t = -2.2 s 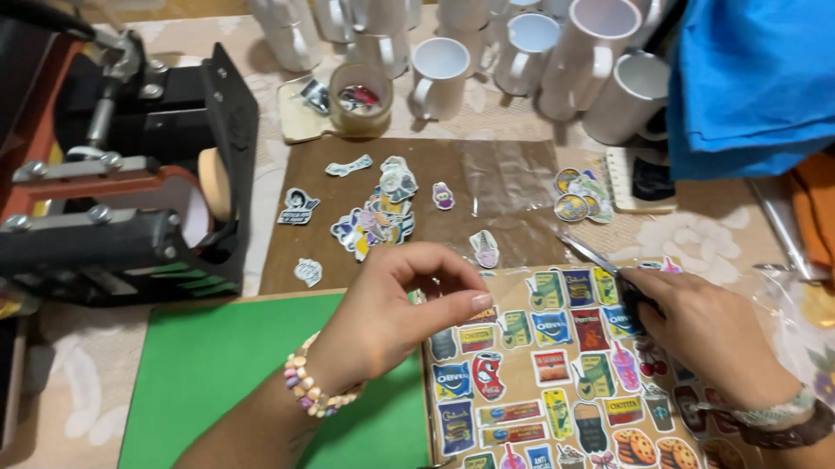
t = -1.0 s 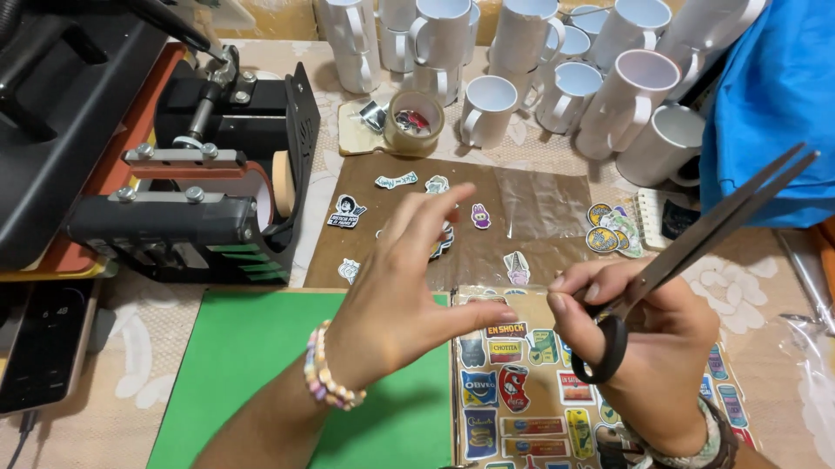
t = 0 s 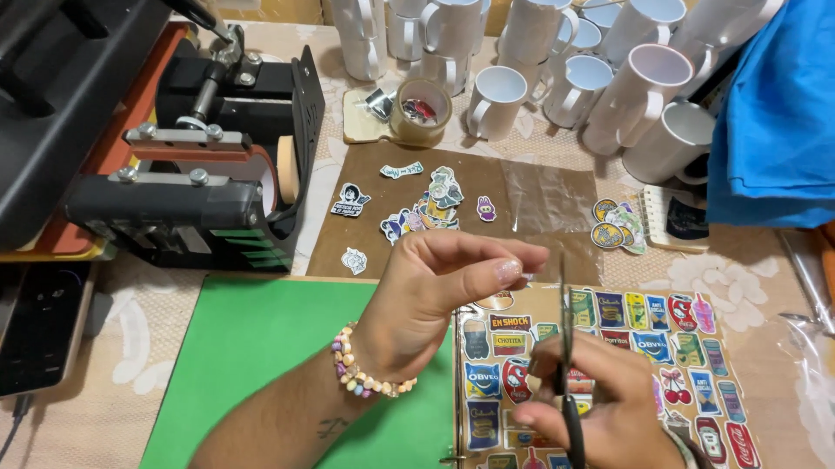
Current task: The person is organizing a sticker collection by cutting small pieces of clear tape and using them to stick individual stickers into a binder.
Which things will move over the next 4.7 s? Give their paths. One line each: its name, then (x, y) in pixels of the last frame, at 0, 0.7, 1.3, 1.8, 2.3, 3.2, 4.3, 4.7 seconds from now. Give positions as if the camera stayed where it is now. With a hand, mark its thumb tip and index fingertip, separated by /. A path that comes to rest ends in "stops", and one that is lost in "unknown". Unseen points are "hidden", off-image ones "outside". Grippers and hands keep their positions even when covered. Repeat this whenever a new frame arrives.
black-handled scissors: (565, 358) (552, 358) (553, 355) (569, 324) (551, 335) (423, 370) stops
round pale green sticker: hidden hidden hidden hidden hidden hidden (461, 184) (496, 247)
left hand: (516, 271)/(529, 262) (521, 276)/(529, 268) (522, 276)/(531, 268) (510, 269)/(443, 132) (498, 265)/(476, 152) (442, 215)/(348, 83) (427, 217)/(335, 76) (492, 266)/(455, 131)
right hand: (514, 415)/(536, 374) (496, 401)/(525, 381) (498, 393)/(533, 378) (558, 331)/(579, 313) (537, 360)/(558, 328) (443, 212)/(434, 192) (472, 192)/(467, 185) (514, 259)/(493, 260)

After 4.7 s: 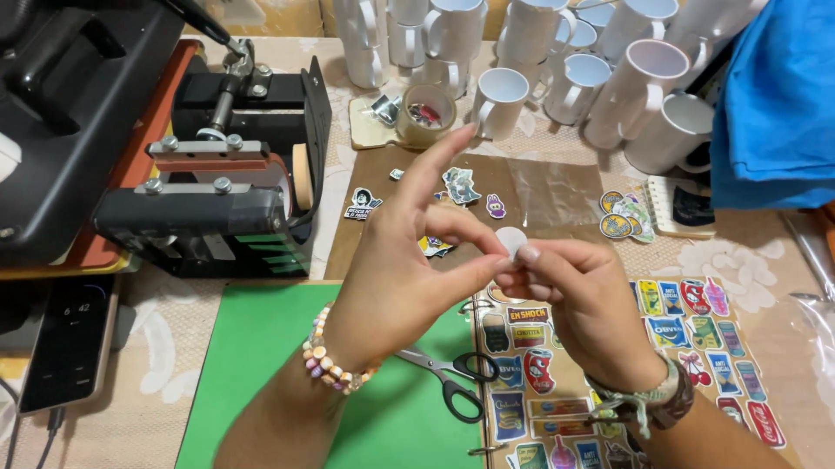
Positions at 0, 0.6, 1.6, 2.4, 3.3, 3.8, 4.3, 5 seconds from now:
round pale green sticker: (510, 242) (521, 253) hidden hidden (510, 243) (494, 208) (500, 199) hidden
left hand: (510, 260)/(469, 130) (514, 254)/(475, 127) (510, 273)/(517, 146) (455, 203)/(380, 95) (430, 200)/(352, 115) (408, 190)/(335, 118) (390, 194)/(325, 134) (305, 207)/(246, 167)
right hand: (526, 254)/(505, 256) (528, 269)/(511, 258) (538, 277)/(554, 279) (471, 335)/(476, 331) (529, 254)/(520, 249) (506, 209)/(509, 200) (496, 211)/(503, 205) (374, 309)/(377, 308)

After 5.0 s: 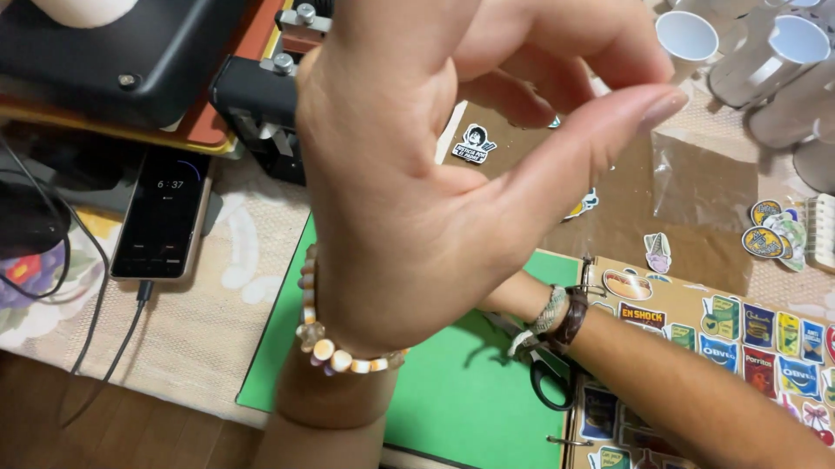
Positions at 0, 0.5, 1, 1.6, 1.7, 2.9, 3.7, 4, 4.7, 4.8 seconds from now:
black-handled scissors: (526, 344) (526, 344) (526, 344) (526, 344) (526, 344) (765, 396) outside outside outside (834, 419)
purple bunny character sticker: hidden hidden (526, 328) (432, 310) (432, 310) (432, 310) (432, 310) hidden hidden hidden
strip of clear tape: hidden hidden hidden hidden hidden (828, 261) hidden hidden outside (828, 308)
left hand: (552, 142)/(506, 65) (555, 155)/(518, 92) (607, 169)/(582, 117) (614, 161)/(601, 127) (616, 166)/(607, 135) (789, 267)/(789, 260) (823, 328)/outside (830, 367)/outside (820, 287)/(824, 278) (814, 293)/(825, 282)
right hand: (472, 267)/(474, 267) (489, 280)/(485, 275) (545, 347)/(562, 355) (453, 309)/(464, 288) (493, 298)/(498, 277) (658, 421)/(673, 380) (830, 323)/outside outside (695, 428)/(721, 385) (669, 431)/(696, 394)

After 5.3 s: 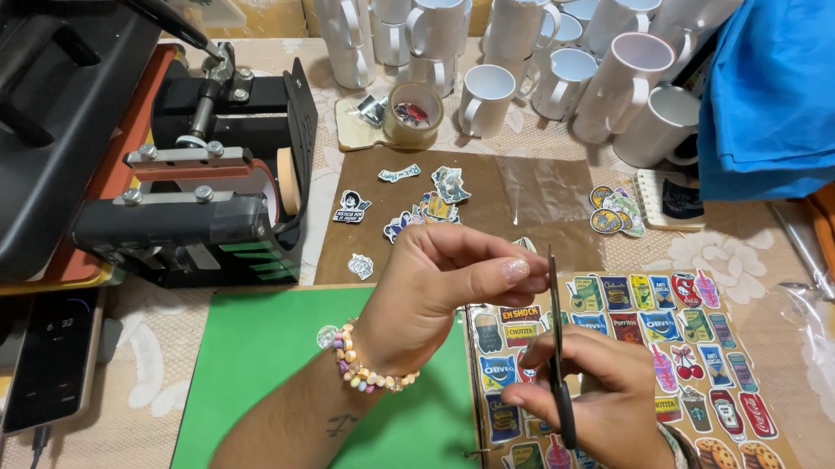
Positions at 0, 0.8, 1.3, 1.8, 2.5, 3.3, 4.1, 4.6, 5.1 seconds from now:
black-handled scissors: (556, 349) (538, 322) (477, 359) (437, 390) stops
yellow rectangular sticker: hidden hidden hidden hidden hidden (464, 200) (502, 211) (523, 230) (532, 252)
left hand: (525, 273)/(537, 262) (488, 265)/(468, 146) (462, 254)/(473, 147) (435, 228)/(357, 96) (401, 208)/(309, 84) (472, 223)/(434, 110) (493, 218)/(434, 109) (490, 223)/(413, 99) (475, 213)/(476, 192)
right hand: (499, 395)/(531, 371) (537, 329)/(547, 321) (489, 406)/(481, 348) (453, 242)/(459, 242) (449, 223)/(448, 208) (501, 210)/(514, 172) (513, 231)/(511, 195) (544, 249)/(542, 214) (544, 262)/(528, 229)

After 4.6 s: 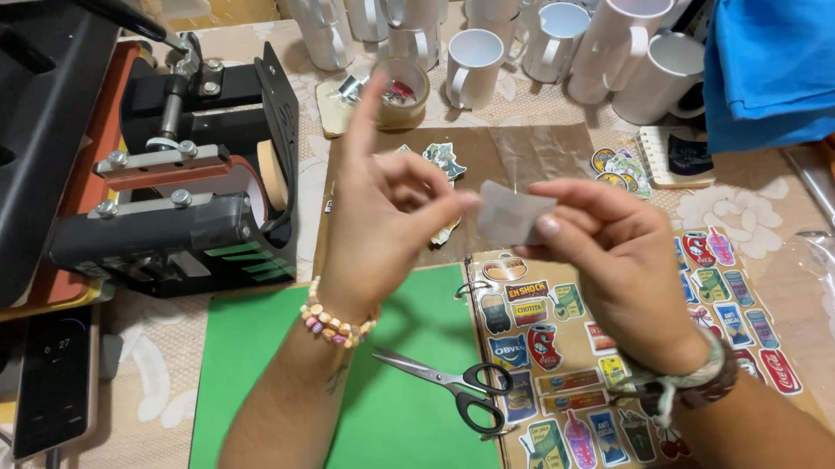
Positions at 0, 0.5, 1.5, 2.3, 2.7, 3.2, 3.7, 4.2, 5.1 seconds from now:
black-handled scissors: (446, 380) (446, 380) (522, 333) (637, 203) (680, 211) (676, 207) (575, 337) (542, 337) (547, 302)
yellow rectangular sticker: (511, 215) (529, 231) stops
strip of clear tape: hidden hidden hidden (543, 249) (541, 254) (539, 260) (507, 233) (526, 249) hidden
left hand: (480, 207)/(382, 77) (460, 198)/(459, 175) (471, 234)/(494, 204) (512, 267)/(534, 243) (474, 212)/(466, 180) (524, 260)/(525, 252) (485, 224)/(496, 214) (507, 247)/(523, 233) (481, 240)/(450, 123)
right hand: (541, 229)/(536, 190) (544, 238)/(524, 205) (514, 358)/(492, 301) (550, 254)/(580, 240) (568, 256)/(621, 253) (572, 265)/(621, 254) (516, 396)/(542, 358) (487, 388)/(521, 364) (532, 313)/(551, 307)

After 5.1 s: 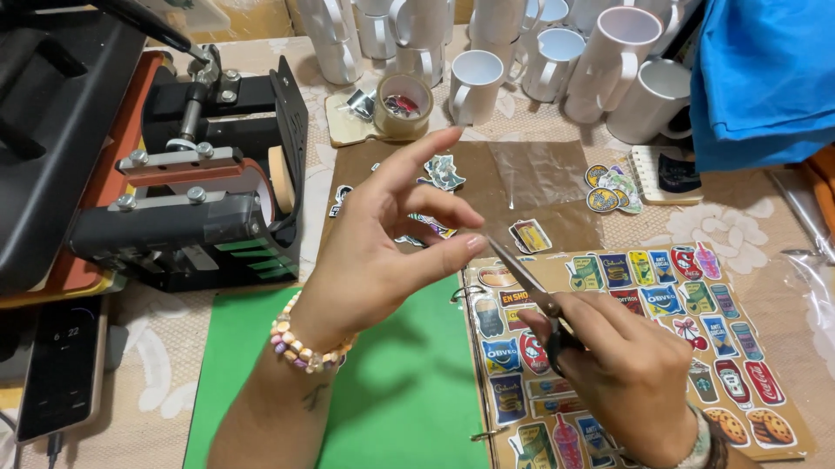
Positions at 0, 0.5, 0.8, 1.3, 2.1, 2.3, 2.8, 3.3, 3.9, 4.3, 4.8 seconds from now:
black-handled scissors: (541, 300) (538, 306) (464, 368) (429, 365) stops
small oblong pink sticker: hidden hidden hidden hidden (454, 198) (465, 204) (482, 207) (484, 209) (517, 231) stops
left hand: (480, 236)/(455, 130) (473, 235)/(451, 138) (468, 228)/(455, 123) (439, 211)/(388, 97) (454, 219)/(431, 119) (461, 222)/(442, 125) (462, 217)/(446, 120) (484, 229)/(436, 98) (458, 194)/(456, 181) (458, 198)/(457, 189) (479, 222)/(480, 215)
right hand: (527, 311)/(546, 305) (534, 311)/(549, 301) (477, 407)/(466, 351) (450, 240)/(462, 235) (470, 225)/(464, 193) (476, 238)/(469, 202) (479, 245)/(472, 209) (485, 253)/(473, 219) (521, 253)/(508, 218) (488, 389)/(454, 358) (467, 386)/(451, 371)

